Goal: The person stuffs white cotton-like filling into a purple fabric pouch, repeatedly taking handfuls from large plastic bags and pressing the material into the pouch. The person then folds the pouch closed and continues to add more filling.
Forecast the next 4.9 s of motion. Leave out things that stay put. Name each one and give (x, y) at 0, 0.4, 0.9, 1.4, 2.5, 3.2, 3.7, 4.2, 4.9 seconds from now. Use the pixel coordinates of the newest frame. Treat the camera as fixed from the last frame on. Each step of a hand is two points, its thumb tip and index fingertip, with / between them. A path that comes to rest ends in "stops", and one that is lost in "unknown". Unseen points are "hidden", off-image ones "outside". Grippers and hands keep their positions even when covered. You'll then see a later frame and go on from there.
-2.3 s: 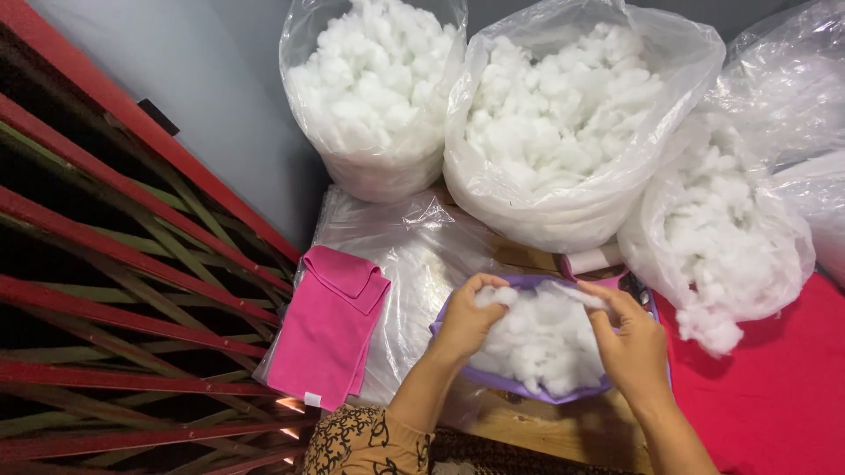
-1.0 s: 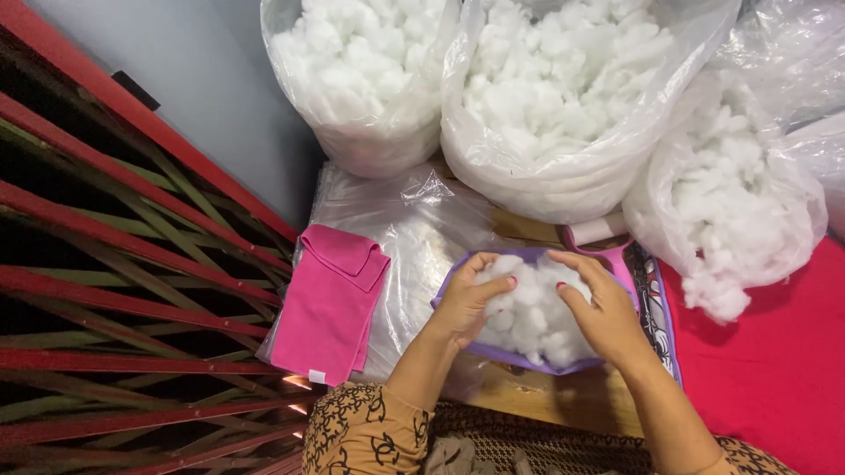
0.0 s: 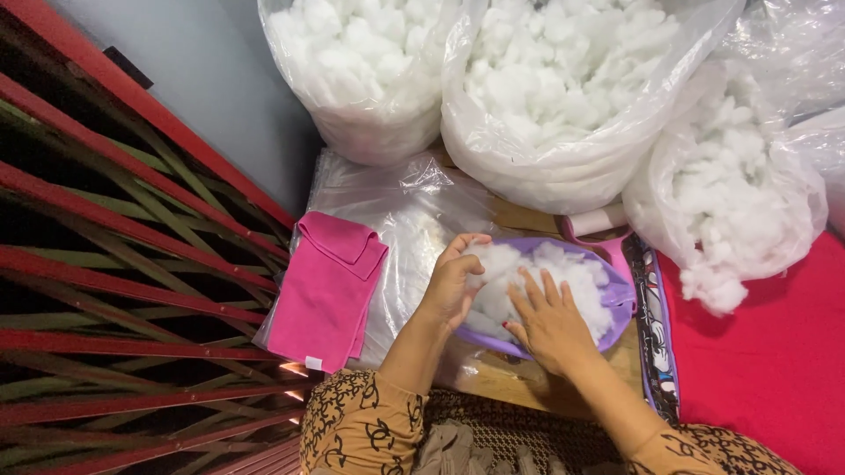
purple fabric pouch: (541, 298) (524, 302) (524, 302) (524, 302) (534, 300) (533, 297) (533, 304) (528, 304) (524, 299)
clump of white cotton filling: (539, 293) (529, 299) (552, 301) (541, 298) (529, 294) (535, 288) (515, 301) (531, 295) (527, 295)
left hand: (484, 269)/(485, 240) (514, 294)/(506, 250) (533, 286)/(526, 257) (533, 292)/(525, 267) (519, 307)/(512, 263) (442, 297)/(441, 295) (470, 274)/(472, 273) (464, 275)/(466, 265) (511, 292)/(518, 253)
right hand: (509, 325)/(510, 292) (558, 286)/(560, 253) (595, 279)/(597, 249) (551, 306)/(559, 253) (527, 308)/(531, 266) (484, 314)/(476, 301) (523, 288)/(535, 264) (499, 302)/(501, 286) (537, 309)/(533, 267)

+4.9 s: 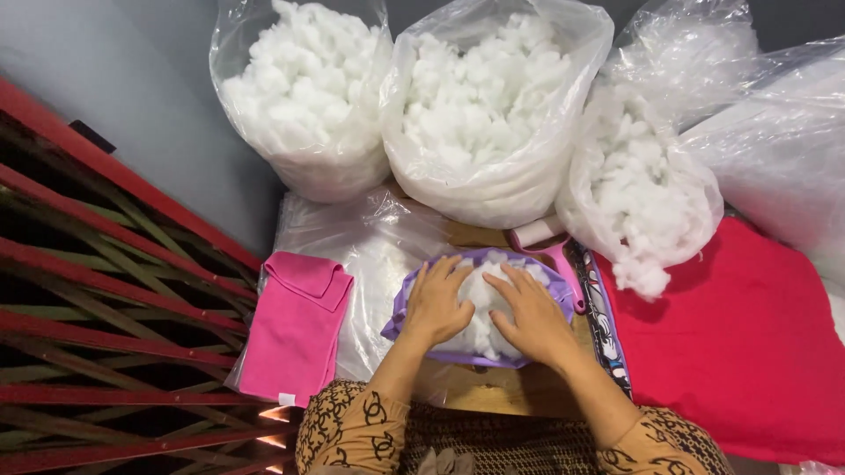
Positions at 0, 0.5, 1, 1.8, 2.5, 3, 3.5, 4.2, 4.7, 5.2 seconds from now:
purple fabric pouch: (481, 307) (478, 308) (482, 311) (499, 302) (479, 314) (470, 310) (479, 314) (478, 310) (488, 317) (474, 328)
clump of white cotton filling: (483, 303) (505, 309) (472, 309) (510, 297) (464, 314) (484, 305) (479, 312) (480, 303) (490, 313) (481, 324)
left hand: (468, 303)/(471, 267) (498, 304)/(493, 268) (512, 331)/(505, 307) (432, 299)/(426, 302) (395, 293)/(390, 277) (484, 324)/(484, 297) (398, 288)/(385, 288) (398, 281)/(415, 285) (428, 300)/(425, 288) (426, 305)/(419, 300)
right hand: (493, 316)/(485, 278) (536, 283)/(530, 261) (577, 286)/(576, 282) (446, 316)/(442, 310) (470, 299)/(465, 267) (546, 293)/(548, 285) (535, 302)/(535, 292) (550, 277)/(534, 275) (534, 268)/(540, 283) (510, 334)/(514, 325)

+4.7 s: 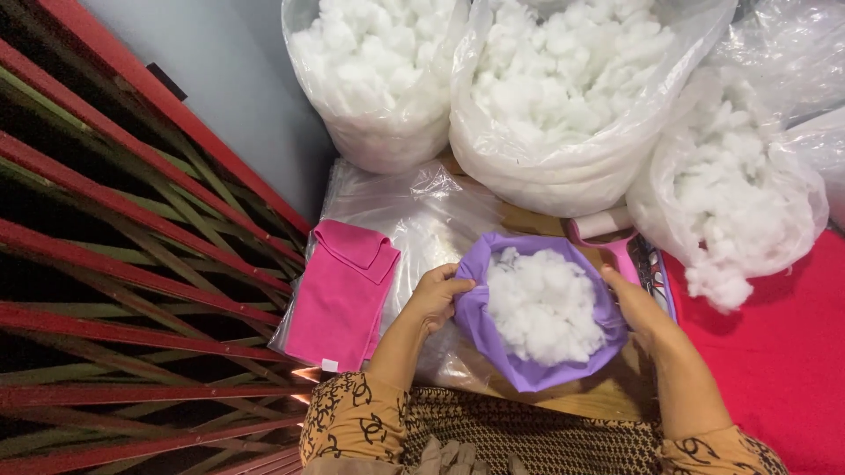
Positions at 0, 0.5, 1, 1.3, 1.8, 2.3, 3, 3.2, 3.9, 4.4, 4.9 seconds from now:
purple fabric pouch: (539, 310) (521, 319) (531, 304) (525, 296) (539, 295) (544, 291) (541, 299) (542, 298) (559, 300) (558, 296) (555, 274)
clump of white cotton filling: (541, 306) (529, 316) (531, 300) (526, 290) (539, 288) (543, 284) (549, 297) (553, 293) (559, 297) (555, 297) (561, 274)
left hand: (476, 286)/(473, 272) (473, 290)/(465, 284) (457, 271)/(450, 282) (496, 268)/(452, 244) (483, 290)/(474, 259) (476, 270)/(471, 257) (546, 324)/(535, 296) (557, 330)/(553, 295) (466, 284)/(464, 280) (458, 258)/(466, 267) (465, 270)/(464, 232)
right hand: (597, 265)/(598, 281) (560, 330)/(564, 322) (618, 269)/(605, 268) (583, 302)/(595, 253) (623, 289)/(624, 264) (637, 280)/(639, 271) (662, 273)/(654, 273) (653, 272)/(647, 274) (655, 272)/(654, 268) (672, 272)/(667, 272) (649, 279)/(639, 233)

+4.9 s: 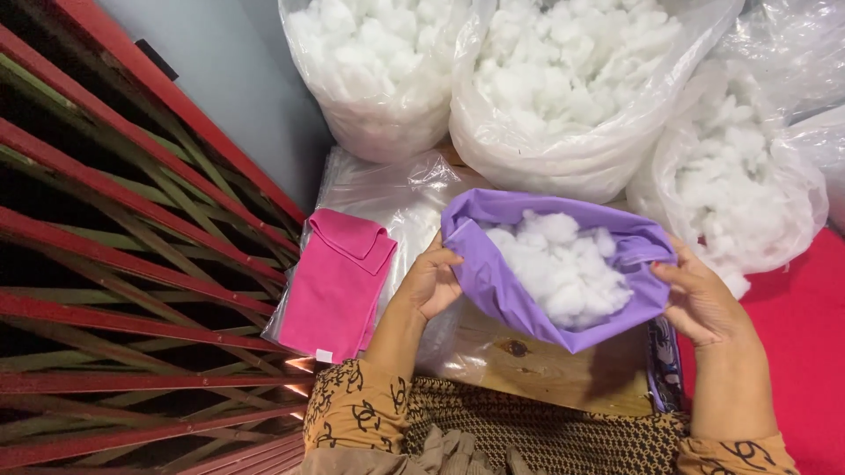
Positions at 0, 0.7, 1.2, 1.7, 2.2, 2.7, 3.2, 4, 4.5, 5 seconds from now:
purple fabric pouch: (554, 268) (567, 273) (558, 273) (554, 296) (551, 297) (545, 293) (551, 266) (533, 270) (559, 270) (558, 276)
clump of white cotton filling: (560, 268) (567, 269) (555, 269) (555, 298) (555, 305) (549, 292) (544, 264) (508, 264) (539, 270) (542, 271)
left hand: (463, 262)/(462, 224) (481, 267)/(471, 276) (457, 267)/(447, 252) (492, 266)/(479, 248) (448, 261)/(456, 239) (454, 241)/(469, 249) (457, 244)/(452, 212) (424, 278)/(436, 267) (463, 244)/(475, 244) (452, 255)/(456, 243)
right hand: (649, 274)/(640, 228) (679, 250)/(671, 252) (679, 247)/(674, 242) (612, 284)/(614, 267) (660, 271)/(655, 272) (624, 297)/(620, 288) (662, 249)/(629, 246) (645, 267)/(653, 276) (702, 233)/(644, 226) (650, 278)/(647, 247)

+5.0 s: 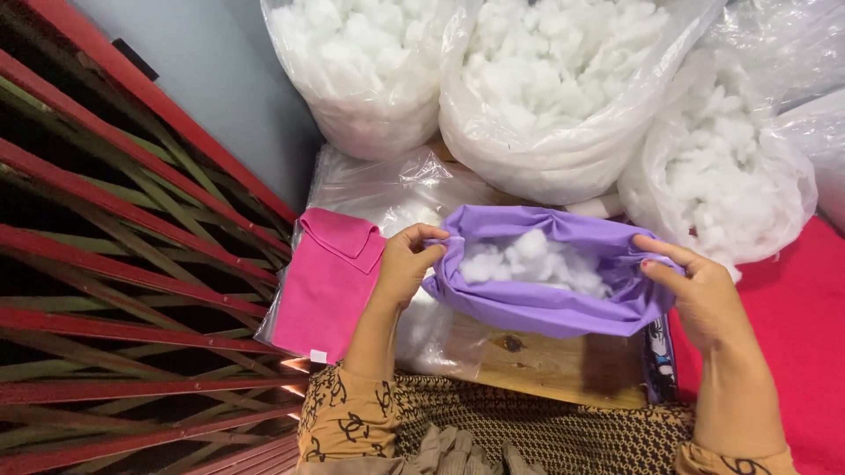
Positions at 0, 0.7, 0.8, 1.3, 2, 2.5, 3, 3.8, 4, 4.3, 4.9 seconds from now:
purple fabric pouch: (549, 269) (541, 277) (541, 280) (540, 282) (531, 284) (524, 287) (524, 287) (533, 287) (532, 285) (546, 280) (548, 304)
clump of white cotton filling: (533, 265) (534, 270) (535, 272) (535, 282) (516, 283) (535, 279) (521, 281) (535, 284) (533, 281) (527, 279) hidden
left hand: (443, 251)/(447, 239) (430, 286)/(444, 250) (442, 281)/(446, 247) (452, 321)/(445, 241) (485, 273)/(477, 250) (515, 284)/(503, 252) (518, 312)/(511, 269) (497, 257)/(489, 219) (458, 266)/(442, 255) (425, 240)/(413, 243) (398, 235)/(385, 213)
right hand: (641, 269)/(637, 238) (616, 304)/(622, 248) (611, 305)/(624, 248) (602, 319)/(620, 252) (521, 327)/(517, 271) (560, 283)/(575, 252) (511, 308)/(518, 267) (584, 264)/(601, 227) (599, 275)/(608, 268) (689, 250)/(697, 251) (733, 241)/(690, 224)

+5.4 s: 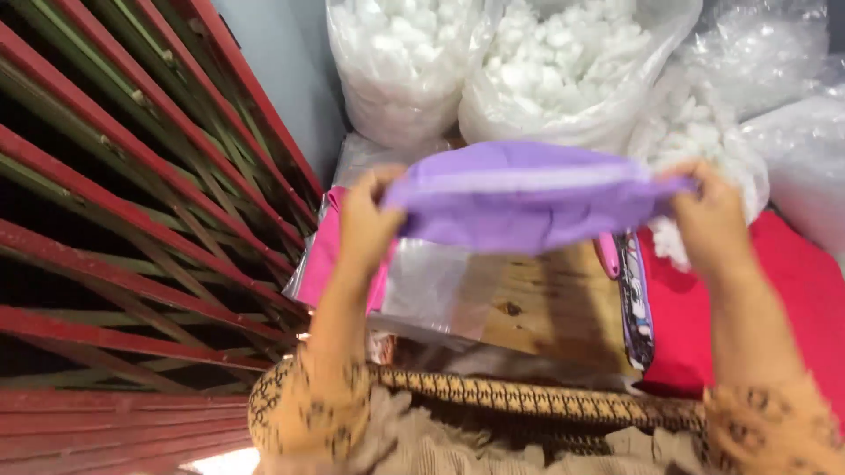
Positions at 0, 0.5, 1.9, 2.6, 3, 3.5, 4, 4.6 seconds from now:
purple fabric pouch: (528, 198) (515, 259) (525, 259) (516, 266) stops
left hand: (402, 203)/(408, 179) (490, 255)/(472, 240) (468, 239)/(448, 238) (483, 250)/(468, 231) (532, 224)/(524, 191) (541, 236)/(544, 216) (530, 219)/(537, 210) (527, 250)/(519, 235)
right hand: (668, 197)/(657, 182) (581, 230)/(580, 211) (480, 221)/(467, 194) (500, 256)/(506, 233) (543, 227)/(575, 217) (566, 230)/(575, 219) (558, 225)/(560, 224) (530, 254)/(538, 234)

